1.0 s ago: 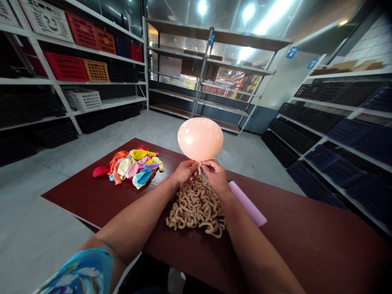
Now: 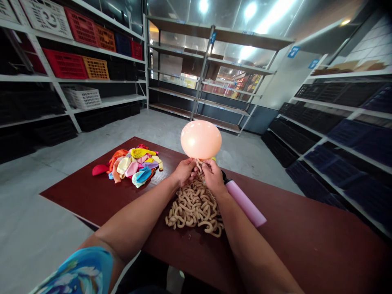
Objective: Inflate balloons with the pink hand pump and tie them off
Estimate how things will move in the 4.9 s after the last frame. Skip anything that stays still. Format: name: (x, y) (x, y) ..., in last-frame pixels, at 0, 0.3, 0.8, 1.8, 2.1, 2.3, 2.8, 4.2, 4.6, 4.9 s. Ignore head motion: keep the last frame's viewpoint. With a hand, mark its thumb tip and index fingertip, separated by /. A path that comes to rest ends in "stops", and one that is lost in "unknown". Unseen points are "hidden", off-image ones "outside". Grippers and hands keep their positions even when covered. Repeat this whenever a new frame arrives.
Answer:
peach inflated balloon: (201, 140) (203, 139) (200, 140) (212, 142) (209, 142) (205, 149) (222, 137) hidden hidden hidden
pale yellow balloon: (159, 162) (159, 162) (159, 162) (159, 162) (159, 162) hidden hidden (196, 163) (184, 160) (177, 156)
tan rope tie: (199, 166) (200, 167) (204, 165) (201, 168) (208, 170) (212, 169) (218, 158) hidden hidden hidden
left hand: (200, 160)/(198, 164) (201, 161)/(199, 166) (206, 164)/(203, 170) (203, 170)/(206, 172) (189, 160)/(191, 158) (176, 161)/(174, 157) (168, 166)/(169, 164) (189, 153)/(208, 170) unknown

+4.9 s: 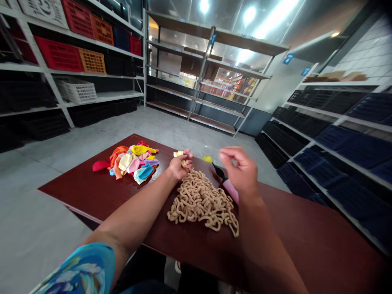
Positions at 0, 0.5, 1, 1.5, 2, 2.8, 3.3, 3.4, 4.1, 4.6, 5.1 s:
pale yellow balloon: (179, 154) (173, 155) (173, 155) (177, 158) (171, 156) (165, 155) (168, 159) (168, 159) (168, 159) (155, 140) (165, 141)
pink hand pump: (229, 187) (236, 194) (232, 177) (219, 191) (207, 172) (207, 178) (204, 178) (205, 178) (204, 177) (209, 174) (207, 174)
left hand: (190, 156)/(190, 150) (184, 151)/(184, 150) (184, 154)/(185, 151) (189, 157)/(189, 155) (178, 151)/(177, 149) (178, 151)/(175, 147) (183, 151)/(182, 152) (182, 150)/(183, 152) (177, 147)/(179, 158) (167, 140)/(170, 152) (181, 143)/(181, 157)
right hand: (222, 156)/(219, 151) (237, 198)/(241, 193) (233, 185)/(236, 181) (220, 198)/(218, 197) (212, 185)/(213, 174) (214, 189)/(214, 176) (211, 188)/(212, 175) (211, 188)/(212, 175) (210, 188)/(211, 172) (220, 185)/(223, 180) (214, 186)/(219, 182)

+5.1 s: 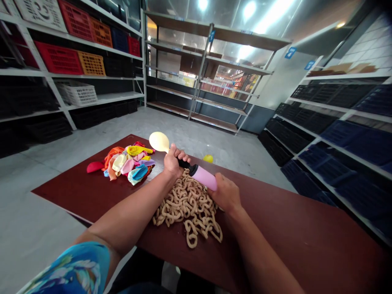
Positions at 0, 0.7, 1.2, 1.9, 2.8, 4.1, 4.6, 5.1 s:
pale yellow balloon: (159, 141) (148, 142) (154, 141) (157, 144) (157, 143) (151, 135) (160, 135) (149, 134)
pink hand pump: (202, 175) (208, 176) (202, 175) (202, 175) (203, 175) (210, 173) (207, 174) (210, 174)
left hand: (174, 143)/(175, 157) (163, 140)/(165, 153) (170, 141)/(171, 155) (173, 142)/(175, 157) (174, 143)/(175, 157) (173, 136)/(174, 148) (180, 140)/(180, 153) (172, 137)/(172, 149)
right hand: (210, 186)/(215, 183) (218, 186)/(222, 181) (213, 184)/(217, 180) (213, 185)/(217, 181) (212, 185)/(216, 181) (219, 186)/(222, 179) (214, 184)/(217, 176) (217, 184)/(220, 175)

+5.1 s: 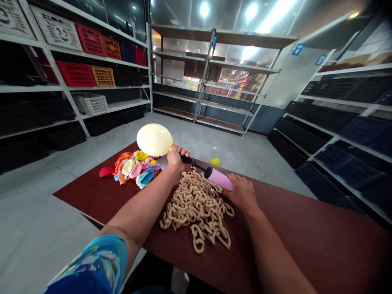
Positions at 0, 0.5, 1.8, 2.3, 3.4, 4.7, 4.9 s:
pale yellow balloon: (155, 140) (166, 140) (159, 141) (167, 143) (155, 138) (150, 140) (163, 143)
left hand: (177, 141)/(178, 153) (186, 144)/(187, 157) (180, 142)/(182, 155) (186, 145)/(188, 158) (179, 142)/(180, 153) (175, 142)/(177, 152) (185, 145)/(185, 157)

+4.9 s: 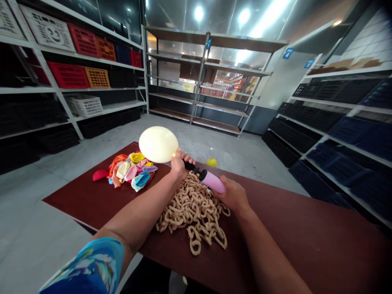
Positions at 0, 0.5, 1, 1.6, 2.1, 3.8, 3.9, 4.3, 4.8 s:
pale yellow balloon: (159, 145) (145, 139) (163, 145) (166, 145) (167, 139) (258, 169) (263, 167) (267, 166) (242, 151)
pink hand pump: (210, 180) (211, 179) (211, 180) (228, 190) (237, 186) (263, 221) stops
left hand: (180, 146)/(181, 158) (172, 143)/(174, 154) (185, 149)/(187, 162) (190, 152)/(192, 164) (190, 151)/(189, 162) (216, 177)/(214, 179) (225, 188)/(218, 191) (225, 187)/(224, 191) (209, 162)/(208, 167)
right hand: (215, 190)/(220, 183) (217, 190)/(222, 184) (214, 190)/(218, 180) (215, 185)/(216, 182) (230, 187)/(238, 187) (216, 182)/(208, 177) (221, 182)/(212, 178) (228, 180)/(223, 181) (217, 183)/(212, 179)

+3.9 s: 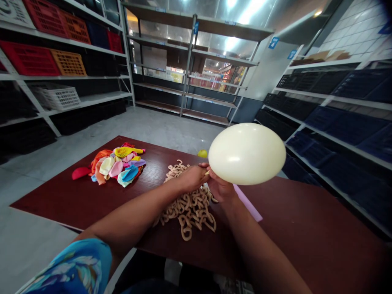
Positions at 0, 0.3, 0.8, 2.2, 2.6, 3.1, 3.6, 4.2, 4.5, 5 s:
pale yellow balloon: (247, 154) (251, 152) (229, 139) (207, 138) (210, 127) (214, 129) (195, 127) (227, 137) (218, 152) (220, 148)
tan rope tie: hidden hidden hidden (206, 173) (207, 171) (215, 165) (211, 167) (207, 169) (206, 170) (211, 168)
left hand: (212, 176)/(206, 180) (213, 175)/(212, 179) (197, 152)/(196, 157) (194, 150)/(194, 156) (197, 155)/(194, 161) (190, 150)/(186, 155) (194, 150)/(194, 156) (207, 160)/(207, 168) (209, 163)/(209, 171) (199, 157)/(201, 164)
right hand: (209, 171)/(200, 168) (215, 168)/(210, 170) (205, 173)/(201, 169) (210, 171)/(211, 173) (212, 168)/(214, 171) (238, 166)/(237, 165) (215, 168)/(217, 164) (210, 172)/(207, 170) (210, 173)/(205, 171) (217, 166)/(216, 165)

